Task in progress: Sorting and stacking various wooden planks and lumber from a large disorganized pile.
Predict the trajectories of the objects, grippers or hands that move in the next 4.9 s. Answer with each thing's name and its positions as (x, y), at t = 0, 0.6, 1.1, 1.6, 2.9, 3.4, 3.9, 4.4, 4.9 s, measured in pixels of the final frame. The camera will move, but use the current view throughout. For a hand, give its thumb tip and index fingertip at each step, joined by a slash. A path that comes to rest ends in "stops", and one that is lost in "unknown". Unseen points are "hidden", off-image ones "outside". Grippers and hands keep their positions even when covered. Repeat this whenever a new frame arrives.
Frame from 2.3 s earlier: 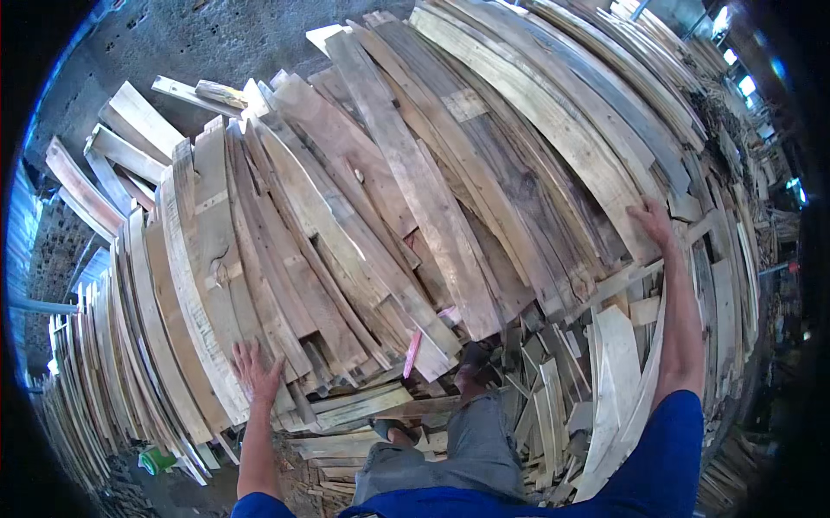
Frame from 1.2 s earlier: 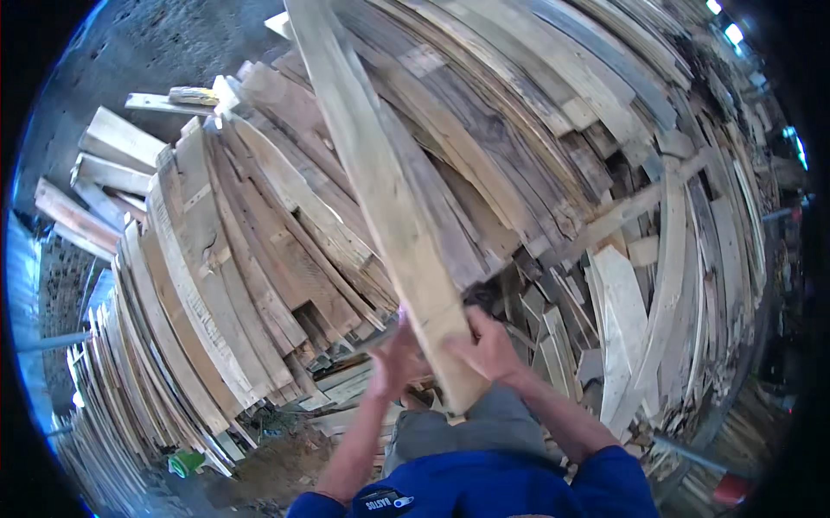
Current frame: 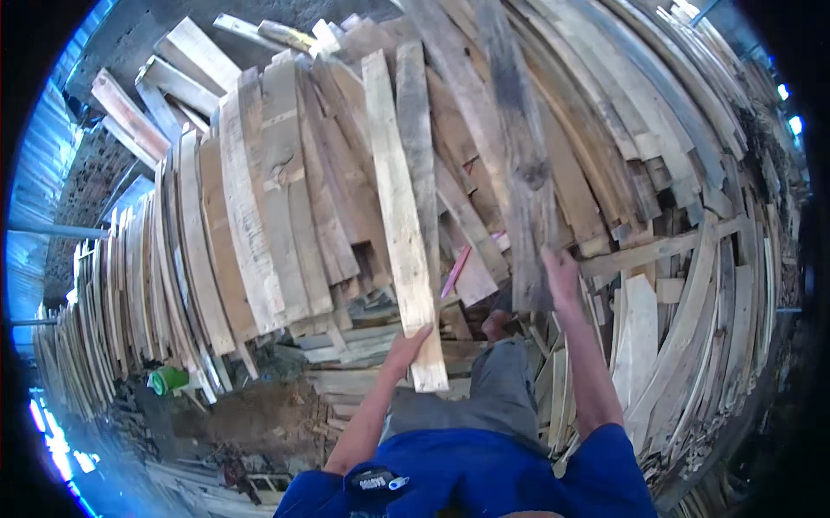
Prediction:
pair of pale planks: (399, 201) (402, 187) (404, 176) (418, 167) (410, 208) (388, 188) (329, 286) (319, 310) (163, 370)
dark weathered knotty plank: (521, 142) (408, 208) (370, 202) (384, 190) (381, 222) (354, 258) (322, 303) (296, 339) (154, 360)
yellowish pine plank: (571, 123) (571, 123) (571, 123) (540, 106) (434, 234) (353, 234) (344, 300) (310, 333) (176, 342)
left hand: (428, 331)/(423, 336) (392, 331)/(417, 332) (398, 345)/(398, 341) (411, 342)/(412, 337) (399, 333)/(416, 333) (410, 354)/(409, 338) (367, 459)/(337, 437) (373, 486)/(343, 468) (253, 461)/(238, 449)
right hand: (545, 251)/(549, 255) (433, 352)/(449, 330) (566, 219)/(589, 200) (581, 219)/(598, 186) (458, 348)/(465, 332) (411, 369)/(417, 334) (431, 259)/(389, 274) (369, 320)/(367, 307) (178, 312)/(183, 311)

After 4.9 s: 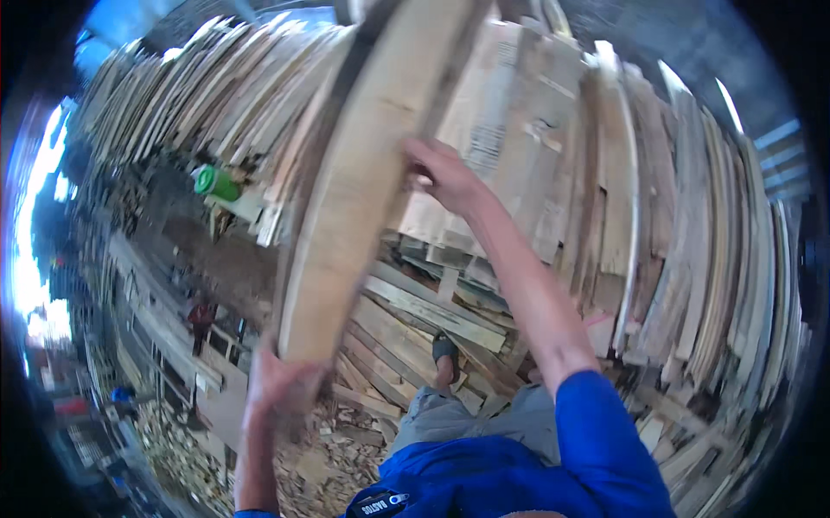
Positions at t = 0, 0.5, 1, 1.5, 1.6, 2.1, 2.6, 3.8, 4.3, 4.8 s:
yellowish pine plank: (357, 168) (345, 105) hidden hidden hidden hidden hidden hidden hidden hidden
long mottled brown plank: (687, 220) (687, 220) (711, 240) (703, 247) (700, 271) (653, 350) (639, 342) (658, 471) stops
blue-grey plank: hidden hidden hidden (687, 226) (687, 226) (687, 226) (687, 226) (683, 226) (680, 238) (678, 308)
left hand: (319, 362)/(295, 331) (420, 223)/(405, 201) (537, 212)/(517, 178) (533, 212)/(513, 179) (528, 210)/(509, 178) (606, 309)/(596, 309) (651, 377)/(633, 372) (531, 219)/(517, 191) (510, 217)/(497, 185) (508, 208)/(494, 177)
right hand: (405, 144)/(393, 148) (533, 350)/(528, 349) (631, 317)/(663, 325) (655, 343)/(668, 340) (653, 382)/(640, 374) (566, 491)/(574, 469) (553, 456)/(536, 465) (639, 311)/(666, 309) (649, 325)/(641, 315) (615, 380)/(600, 384)

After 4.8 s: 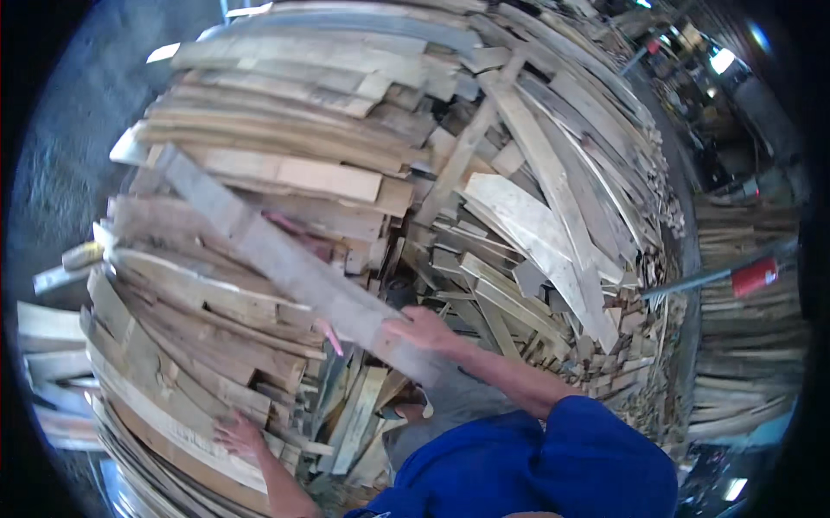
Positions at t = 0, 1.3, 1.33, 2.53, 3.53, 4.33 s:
blue-grey plank: (292, 265) hidden hidden (543, 65) stops
narrow tan plank: (467, 142) (467, 142) (467, 142) (475, 154) (517, 271) (502, 279)
left hand: (234, 409)/(211, 420) (384, 338)/(374, 329) (376, 354)/(366, 346) (298, 333)/(271, 330) (404, 363)/(403, 361) (525, 325)/(532, 335)
right hand: (389, 326)/(398, 328) (545, 108)/(541, 113) (531, 118)/(530, 123) (449, 205)/(443, 212) (533, 365)/(517, 367) (544, 464)/(550, 453)

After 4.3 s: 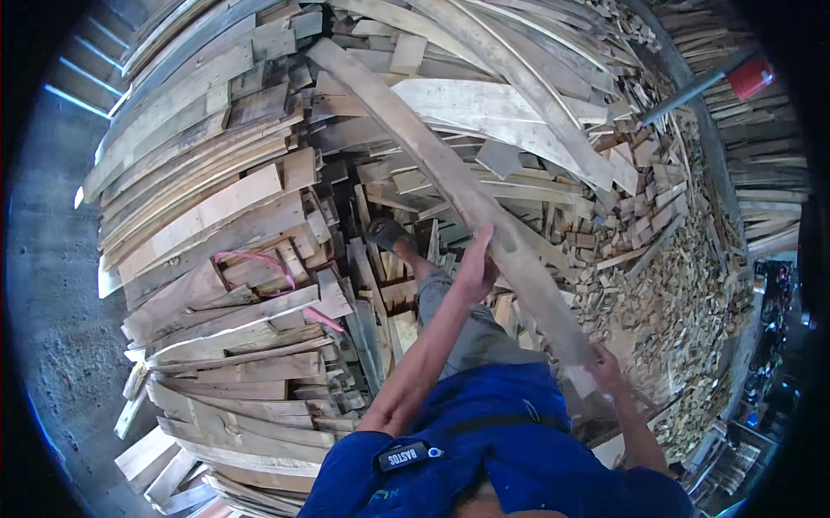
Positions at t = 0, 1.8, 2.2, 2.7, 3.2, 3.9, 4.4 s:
pale beige plank: (154, 137) (154, 137) (154, 137) (154, 137) (146, 135) (141, 146) (188, 199)
plank with white patch: hidden hidden hidden (162, 145) (162, 145) (158, 126) (156, 113)
left hand: (504, 227)/(524, 233) (374, 408)/(374, 411) (328, 414)/(333, 417) (301, 393)/(285, 406) (309, 398)/(294, 414) (274, 314)/(280, 318) (283, 226)/(291, 226)
right hand: (589, 371)/(595, 355) (446, 232)/(449, 229) (420, 240)/(428, 237) (308, 128)/(311, 110) (249, 82)/(239, 57) (258, 103)/(272, 105) (246, 94)/(244, 77)

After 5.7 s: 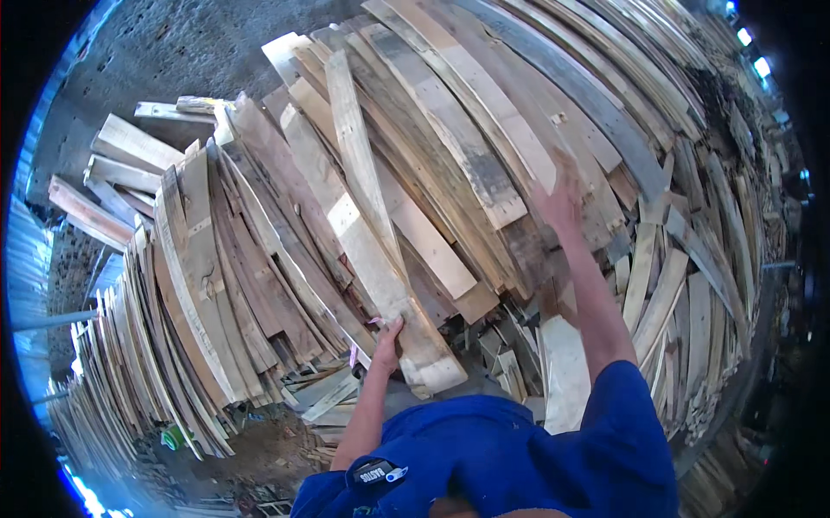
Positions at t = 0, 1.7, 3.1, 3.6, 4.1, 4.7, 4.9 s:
pale beige plank: (363, 175) hidden (333, 186) (295, 211) (310, 213) (289, 356) (269, 384)
plank with white patch: (357, 240) (352, 269) (345, 252) (353, 246) (335, 247) (347, 280) (342, 298)
pale pinkish plank: (490, 93) (231, 334) (186, 329) stops
brown plank with dark end: (538, 110) hidden (447, 176) (316, 247) (154, 382) hidden hidden
left hand: (402, 318)/(409, 312) (384, 362)/(382, 347) (373, 354)/(370, 341) (390, 342)/(391, 334) (328, 354)/(338, 339) (346, 413)/(331, 412) (354, 430)/(340, 433)
right hand: (538, 188)/(563, 172) (258, 389)/(257, 381) (509, 278)/(506, 278) (484, 283)/(486, 285) (272, 353)/(270, 326) (355, 261)/(341, 271) (328, 290)/(321, 289)

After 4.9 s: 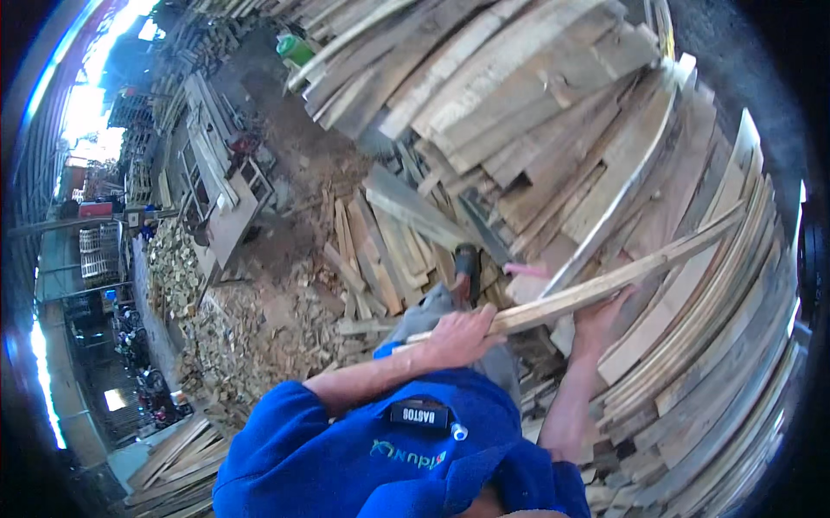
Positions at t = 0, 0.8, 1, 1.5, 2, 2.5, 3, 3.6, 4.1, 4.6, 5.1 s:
plank with white patch: (610, 278) (484, 20) stops
pair of grey stained planks: (723, 370) (723, 370) (723, 370) (723, 370) (727, 380) (715, 395) (708, 421) (711, 388) (725, 374) (705, 342) (673, 318)
left hand: (501, 338)/(486, 318) (352, 55)/(328, 49) (463, 174)/(465, 161) (493, 297)/(494, 285) (475, 275)/(468, 265) (487, 280)/(480, 273) (485, 277)/(479, 268) (534, 304)/(526, 297) (631, 390)/(631, 360) (629, 340)/(624, 327) (587, 313)/(586, 290)
right hand: (636, 283)/(620, 259) (607, 305)/(600, 305) (623, 388)/(626, 392) (651, 430)/(650, 440) (649, 416)/(649, 430) (651, 418)/(646, 432) (655, 438)/(646, 435) (624, 421)/(625, 421) (645, 425)/(642, 412) (626, 376)/(624, 370) (570, 343)/(574, 339)

